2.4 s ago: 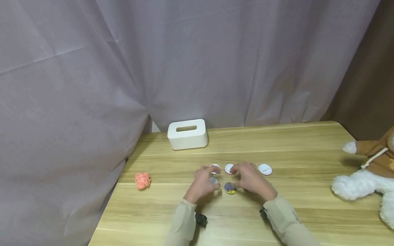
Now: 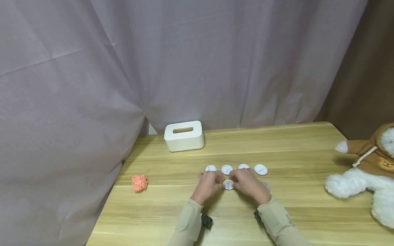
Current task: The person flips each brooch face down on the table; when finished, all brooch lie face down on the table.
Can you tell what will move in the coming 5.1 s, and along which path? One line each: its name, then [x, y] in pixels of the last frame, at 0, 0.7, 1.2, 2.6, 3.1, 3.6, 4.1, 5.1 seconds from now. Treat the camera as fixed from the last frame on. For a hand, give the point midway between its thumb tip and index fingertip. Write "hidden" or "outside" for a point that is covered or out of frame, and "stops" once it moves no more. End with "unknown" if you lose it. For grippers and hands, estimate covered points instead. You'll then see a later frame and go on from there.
left hand: [231, 182] [230, 183] [229, 184] [246, 183] [245, 186] [245, 186] [246, 181] [244, 186]
right hand: [239, 183] [238, 184] [239, 185] [251, 183] [253, 187] [253, 186] [253, 181] [254, 181]

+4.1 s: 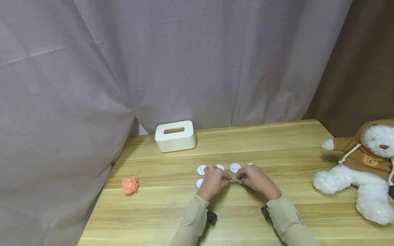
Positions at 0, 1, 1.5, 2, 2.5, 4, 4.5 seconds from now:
left hand: [237, 181] [236, 185] [239, 183] [238, 182] [238, 183] [256, 188] [256, 189]
right hand: [244, 180] [246, 180] [245, 182] [245, 184] [247, 184] [264, 187] [264, 188]

